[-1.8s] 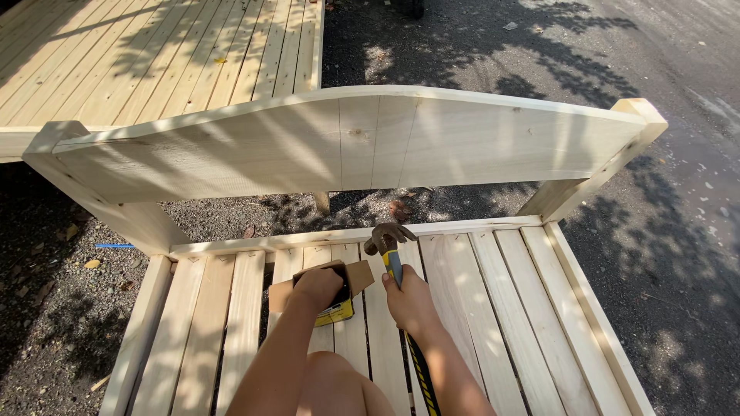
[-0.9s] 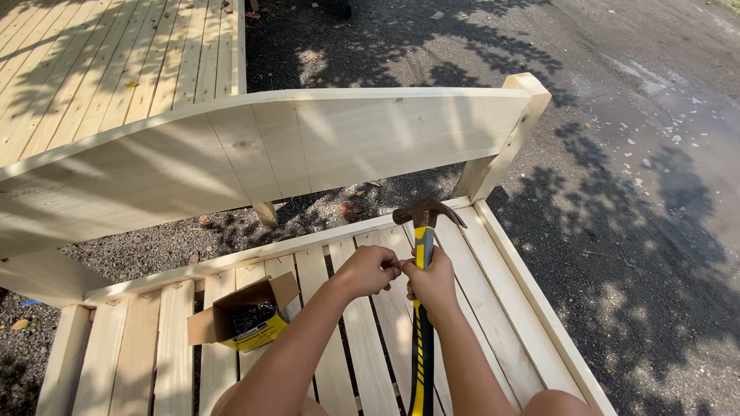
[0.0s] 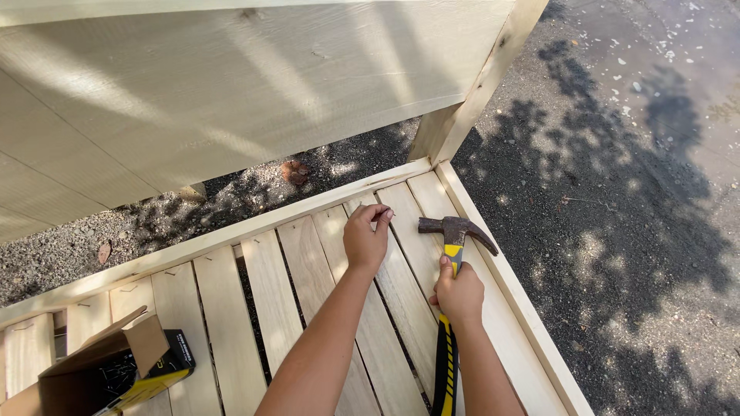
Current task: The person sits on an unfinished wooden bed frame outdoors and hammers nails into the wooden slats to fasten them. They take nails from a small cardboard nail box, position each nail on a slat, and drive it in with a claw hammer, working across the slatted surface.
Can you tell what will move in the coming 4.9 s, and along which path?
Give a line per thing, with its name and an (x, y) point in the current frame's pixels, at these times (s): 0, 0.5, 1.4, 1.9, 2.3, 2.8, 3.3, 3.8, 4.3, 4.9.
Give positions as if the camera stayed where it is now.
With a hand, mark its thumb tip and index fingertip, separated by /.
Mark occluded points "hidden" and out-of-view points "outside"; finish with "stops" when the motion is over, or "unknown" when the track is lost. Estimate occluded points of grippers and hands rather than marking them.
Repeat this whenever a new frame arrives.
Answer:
claw hammer with yellow and black handle: (449, 303) (450, 307) (451, 307) (452, 265) (436, 261) (451, 277) (439, 260) (433, 266) (427, 281) (283, 296)
small steel nail: (380, 215) (389, 194) (394, 194) (401, 195) stops
left hand: (389, 212)/(385, 211) (385, 192)/(384, 194) (391, 198)/(388, 197) (398, 203)/(396, 204) (398, 204)/(398, 204) (400, 255)/(398, 226) (398, 251)/(401, 223) (398, 252)/(401, 223) (385, 240)/(387, 235) (177, 270)/(185, 261)
right hand: (443, 257)/(443, 276) (444, 265)/(441, 282) (443, 272)/(442, 285) (431, 228)/(444, 237) (420, 227)/(433, 234) (434, 241)/(444, 253) (419, 219)/(432, 225) (417, 224)/(431, 229) (413, 236)/(424, 247) (244, 255)/(262, 262)

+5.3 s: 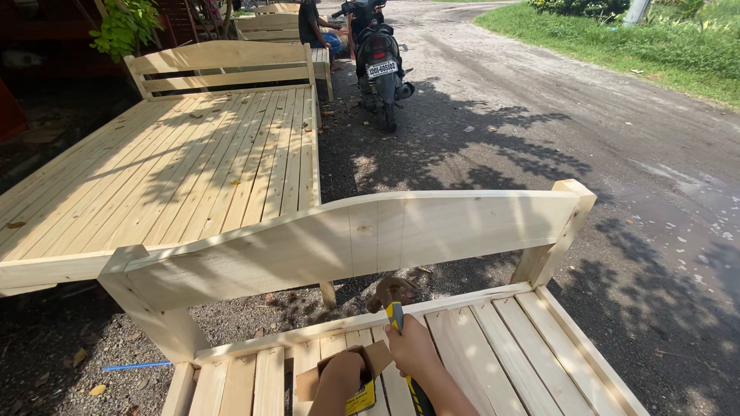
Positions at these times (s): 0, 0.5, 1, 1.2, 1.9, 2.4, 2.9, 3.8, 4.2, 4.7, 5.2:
claw hammer with yellow and black handle: (405, 352) (413, 344) (432, 350) (453, 342) (549, 352) (600, 392) (595, 365) (521, 396) (530, 403) stops
small steel nail: hidden hidden hidden (423, 323) (517, 343) (469, 329) (526, 336) (468, 319) (560, 387) (553, 392) (545, 398)
left hand: (357, 372)/(364, 371) (350, 373)/(351, 376) (368, 350)/(369, 349) (421, 332)/(420, 328) (523, 339)/(519, 340) (475, 327)/(474, 329) (529, 346)/(530, 342) (471, 318)/(472, 321) (560, 401)/(560, 387) outside/(549, 401) (539, 405)/(542, 404)
right hand: (387, 325)/(394, 332) (394, 323)/(399, 331) (403, 326)/(411, 332) (426, 318)/(428, 322) (521, 341)/(522, 337) (573, 371)/(574, 376) (570, 354)/(579, 366) (504, 373)/(510, 377) (561, 389)/(589, 368) (562, 394)/(582, 374) (559, 393)/(568, 379)

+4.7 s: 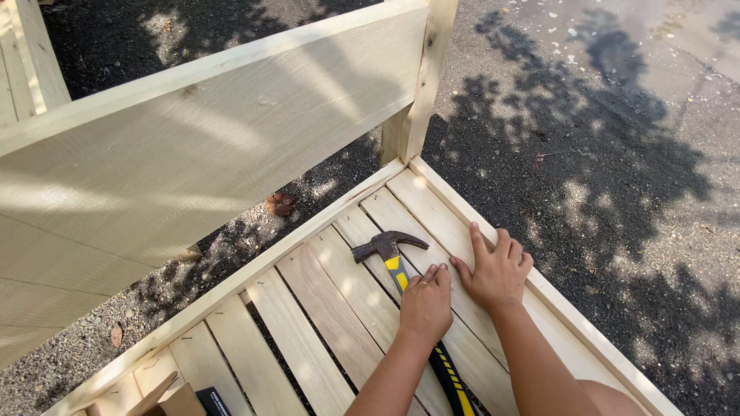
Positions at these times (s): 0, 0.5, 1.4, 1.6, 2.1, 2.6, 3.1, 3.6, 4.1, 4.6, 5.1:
claw hammer with yellow and black handle: (416, 310) (416, 310) (452, 257) (476, 245) (465, 250) (467, 248) (466, 248) (460, 245) (450, 237) (446, 236) (456, 234)
small steel nail: (445, 268) (439, 277) (350, 196) (384, 180) (390, 182) (392, 181) (396, 179) stops
left hand: (441, 289)/(443, 269) (431, 288)/(434, 284) (355, 191)/(354, 195) (383, 181)/(380, 184) (385, 184)/(385, 187) (385, 183)/(385, 184) (392, 186)/(390, 184) stops
right hand: (454, 259)/(470, 228) (450, 259)/(457, 239) (424, 247)/(429, 240) (446, 230)/(449, 217) (429, 244)/(434, 232) (433, 239)/(440, 232) (435, 237)/(438, 227) (431, 228)/(437, 226) (421, 215)/(430, 210) (415, 211)/(428, 218) (431, 213)/(438, 217)

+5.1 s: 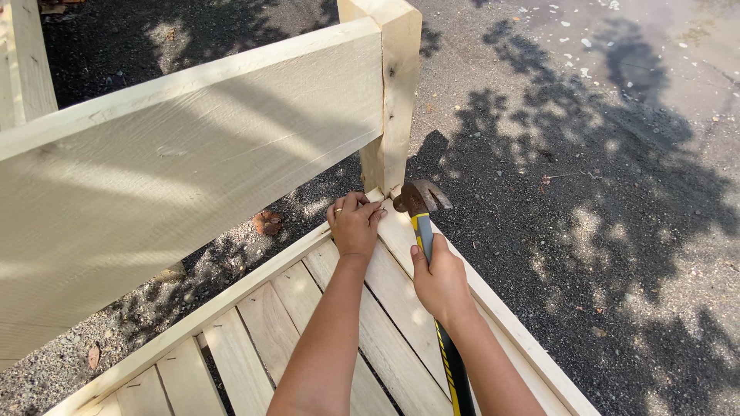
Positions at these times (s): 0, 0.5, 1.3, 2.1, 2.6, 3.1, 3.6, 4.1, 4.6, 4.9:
claw hammer with yellow and black handle: (435, 281) (437, 282) (433, 275) (434, 287) (426, 287) (417, 289) (426, 284) (425, 265) (423, 271) (425, 272)
left hand: (382, 213)/(379, 207) (396, 264)/(393, 236) (396, 266)/(395, 237) (396, 267)/(395, 237) (397, 267)/(396, 236) (400, 274)/(396, 236) (398, 267)/(396, 236) stops
right hand: (415, 247)/(424, 251) (413, 236)/(422, 242) (411, 230)/(424, 242) (417, 237)/(418, 246) (418, 233)/(411, 240) (411, 239)/(408, 243) (419, 233)/(414, 240) (400, 230)/(416, 235) (401, 236)/(416, 234) (400, 236)/(416, 232)

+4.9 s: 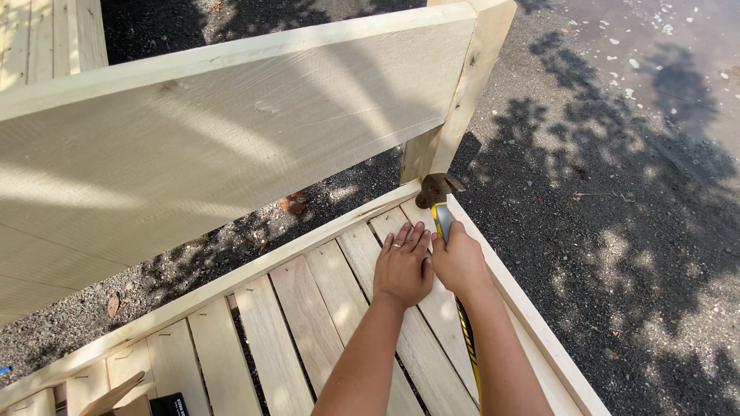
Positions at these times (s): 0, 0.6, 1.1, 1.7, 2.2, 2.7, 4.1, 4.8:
claw hammer with yellow and black handle: (454, 272) (361, 374) outside (205, 404) outside hidden hidden hidden
yellow cardboard nail box: (136, 403) (136, 403) (136, 403) (168, 375) (378, 374) hidden hidden hidden
left hand: (424, 262)/(427, 233) (331, 285)/(335, 279) (163, 365)/(169, 359) (202, 371)/(216, 355) (358, 317)/(312, 287) outside unknown
right hand: (434, 233)/(449, 231) (352, 310)/(359, 292) (176, 365)/(187, 342) (212, 362)/(232, 355) (440, 325)/(449, 327) unknown

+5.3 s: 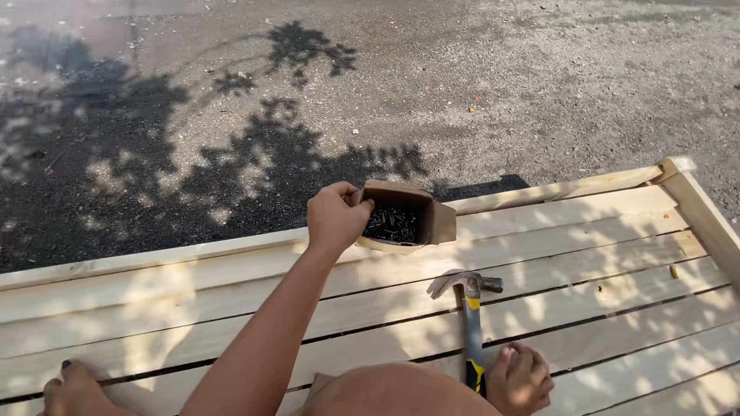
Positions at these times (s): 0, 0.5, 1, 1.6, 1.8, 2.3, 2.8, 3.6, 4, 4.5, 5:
claw hammer with yellow and black handle: (473, 341) (342, 366) outside outside outside outside outside outside outside outside outside
yellow cardboard nail box: (399, 217) (132, 253) outside outside outside outside outside outside outside outside outside
left hand: (371, 200)/(360, 198) (76, 264)/(75, 273) outside outside outside outside outside outside outside outside outside
right hand: (498, 351)/(511, 342) (264, 319)/(273, 308) (107, 415)/(126, 403) outside outside outside outside outside outside outside outside

